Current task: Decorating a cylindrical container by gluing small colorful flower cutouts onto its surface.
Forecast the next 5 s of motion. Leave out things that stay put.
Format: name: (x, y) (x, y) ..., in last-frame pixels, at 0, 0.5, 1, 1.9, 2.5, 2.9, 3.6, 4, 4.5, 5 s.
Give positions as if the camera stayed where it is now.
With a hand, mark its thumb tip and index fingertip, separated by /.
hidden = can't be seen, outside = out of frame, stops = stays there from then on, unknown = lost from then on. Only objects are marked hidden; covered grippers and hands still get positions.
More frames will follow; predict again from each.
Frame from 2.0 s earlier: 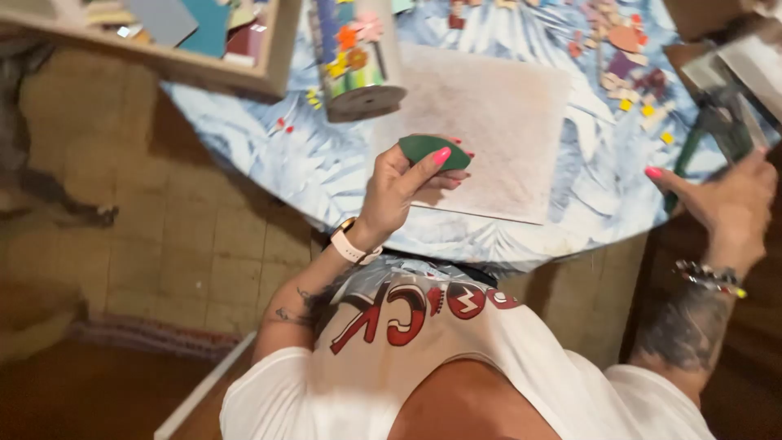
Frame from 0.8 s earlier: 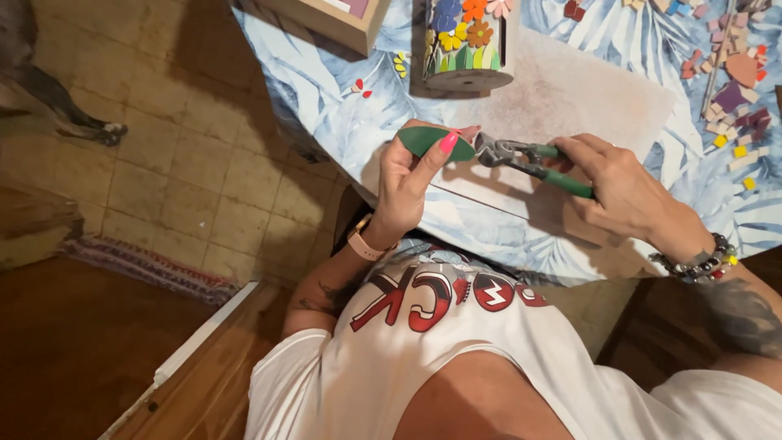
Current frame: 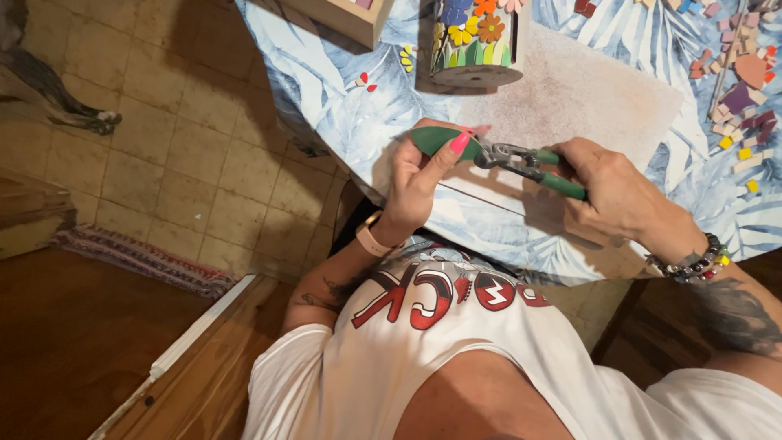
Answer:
green-handled tile nippers: (525, 164) (523, 173) (525, 184) (624, 150) (653, 181) (708, 184) (733, 170) (726, 175) stops
left hand: (462, 142)/(465, 141) (456, 135)/(486, 125) (460, 137)/(487, 131) (442, 122)/(469, 123) unknown
right hand: (570, 190)/(545, 161) (535, 206)/(559, 192) (560, 220)/(567, 207) (593, 189)/(601, 216) (616, 224)/(609, 223) (671, 217)/(667, 208) (690, 182)/(779, 190) (628, 190)/(635, 181) (553, 153)/(554, 149) (557, 146)/(572, 125)

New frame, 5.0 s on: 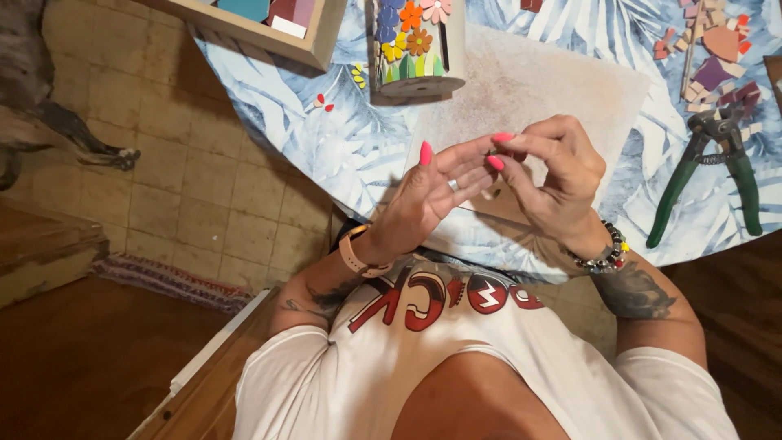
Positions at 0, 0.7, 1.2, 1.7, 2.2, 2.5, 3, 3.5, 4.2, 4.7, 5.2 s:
small green tile fragment: (491, 152) (486, 144) (474, 132) (471, 116) (443, 75) (444, 72) stops
left hand: (417, 149)/(490, 141) (418, 139)/(489, 134) (410, 132)/(475, 125) (413, 131)/(468, 120) (402, 105)/(409, 76) (399, 85)/(409, 64) (396, 85)/(405, 73) stops
right hand: (498, 154)/(508, 132) (490, 146)/(506, 133) (483, 131)/(486, 123) (473, 119)/(479, 105) (448, 75)/(449, 68) (447, 74)/(451, 65) (449, 76)/(466, 67) (448, 73)/(466, 61) stops

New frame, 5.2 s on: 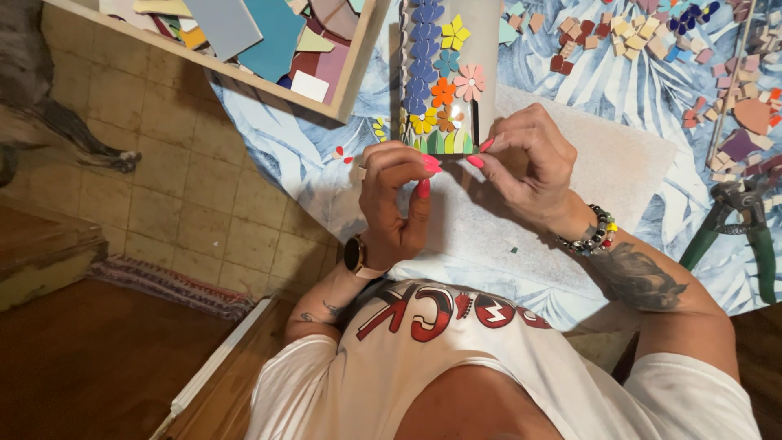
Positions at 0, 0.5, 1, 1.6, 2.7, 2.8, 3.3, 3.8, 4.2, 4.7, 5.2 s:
small green tile fragment: (477, 150) (475, 150) (477, 148) (483, 145) (482, 147) (481, 146) (475, 143) (506, 195) (510, 250) (493, 264) (498, 257)
left hand: (424, 184)/(434, 170) (425, 185)/(434, 170) (421, 181)/(427, 167) (405, 191)/(401, 172) (408, 194)/(409, 178) (410, 197)/(408, 181) (413, 236)/(417, 219) (452, 265)/(455, 247) (477, 283)/(485, 260) (489, 287)/(496, 277) (489, 279)/(504, 279)
right hand: (474, 151)/(490, 146) (472, 152)/(491, 144) (473, 162)/(509, 139) (475, 161)/(497, 143) (478, 147)/(493, 141) (479, 149)/(491, 142) (477, 144)/(489, 138) (504, 199)/(521, 197) (505, 259)/(516, 245) (502, 255)/(521, 227) (505, 252)/(519, 226)

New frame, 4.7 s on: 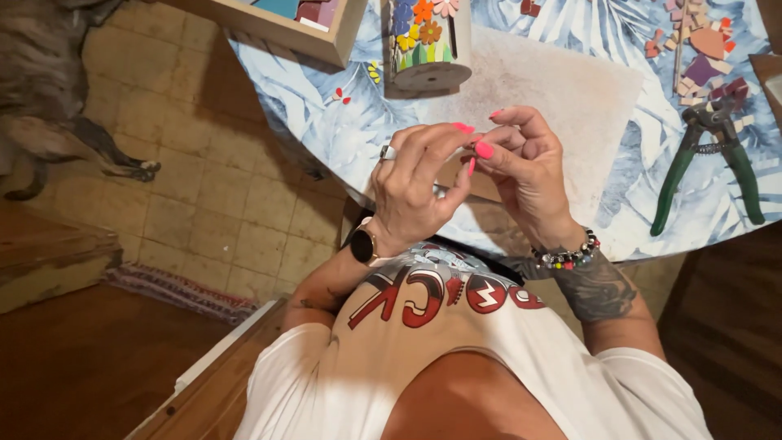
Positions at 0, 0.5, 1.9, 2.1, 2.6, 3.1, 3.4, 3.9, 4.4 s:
small green tile fragment: (472, 145) (476, 140) hidden hidden hidden hidden hidden hidden (511, 170)
left hand: (468, 160)/(470, 135) (466, 149)/(478, 140) (494, 212)/(512, 169) (492, 235)/(505, 186) (482, 242)/(502, 184) (473, 251)/(501, 183) (477, 251)/(503, 187) (511, 202)/(526, 160) (503, 174)/(523, 156)
right hand: (481, 145)/(497, 121) (484, 144)/(497, 126) (521, 162)/(533, 159) (562, 178)/(576, 179) (496, 44)/(512, 60) (553, 155)/(558, 160) (504, 73)/(528, 91) (539, 178)/(532, 192) (521, 168)/(500, 178)

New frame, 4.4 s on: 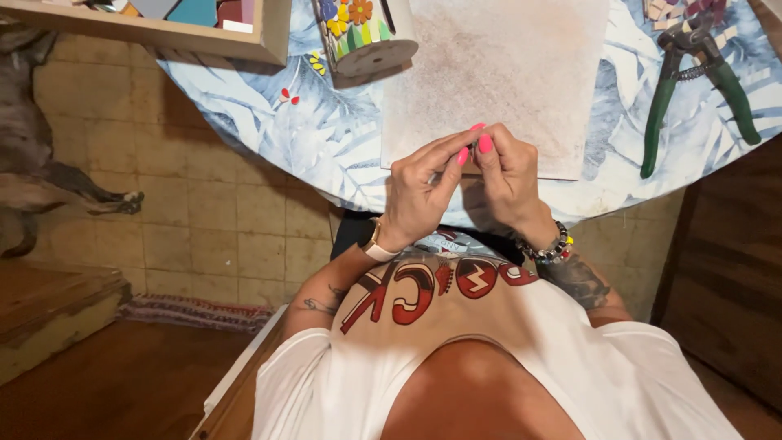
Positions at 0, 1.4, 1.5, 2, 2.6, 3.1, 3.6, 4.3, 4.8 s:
small green tile fragment: (473, 145) (476, 148) (475, 149) (474, 152) (475, 154) hidden hidden (488, 151) (499, 146)
left hand: (463, 153)/(480, 130) (469, 161)/(477, 140) (467, 163)/(476, 142) (467, 166)/(472, 150) (466, 169)/(475, 156) (475, 200)/(467, 148) (474, 216)/(468, 143) (478, 164)/(492, 141) (478, 161)/(497, 145)
right hand: (485, 139)/(467, 152) (484, 142)/(472, 159) (484, 143)/(472, 160) (482, 146)/(472, 162) (480, 148)/(474, 170) (547, 143)/(564, 148) (477, 22)/(479, 21) (497, 163)/(501, 153) (506, 158)/(509, 137)

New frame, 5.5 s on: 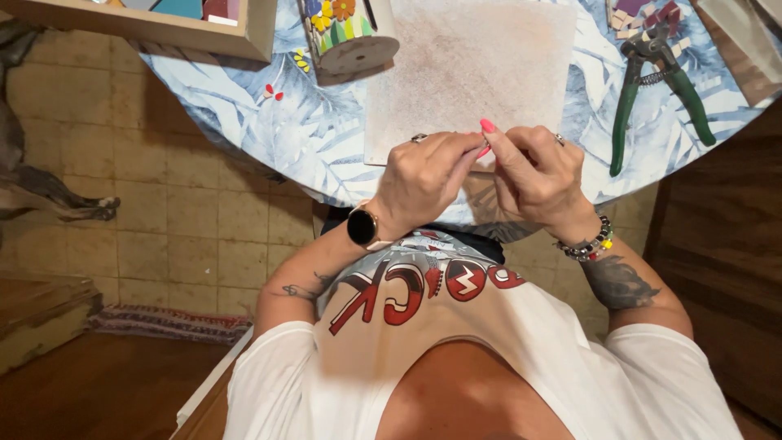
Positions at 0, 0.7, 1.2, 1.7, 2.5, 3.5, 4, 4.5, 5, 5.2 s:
small green tile fragment: (485, 142) (468, 150) (449, 151) (473, 164) (473, 175) (512, 181) (508, 185) (474, 170) (453, 149) hidden
white glue bottle with brown nozzle: (745, 31) (745, 31) (727, 109) (710, 182) (671, 191) (623, 142) (655, 93) (700, 20) hidden hidden
left hand: (476, 152)/(482, 140) (468, 155)/(467, 147) (448, 153)/(445, 148) (473, 166)/(461, 163) (469, 173)/(460, 173) (514, 185)/(496, 180) (502, 188)/(500, 183) (461, 161)/(472, 170) (448, 148)/(453, 158) (452, 153)/(451, 158)

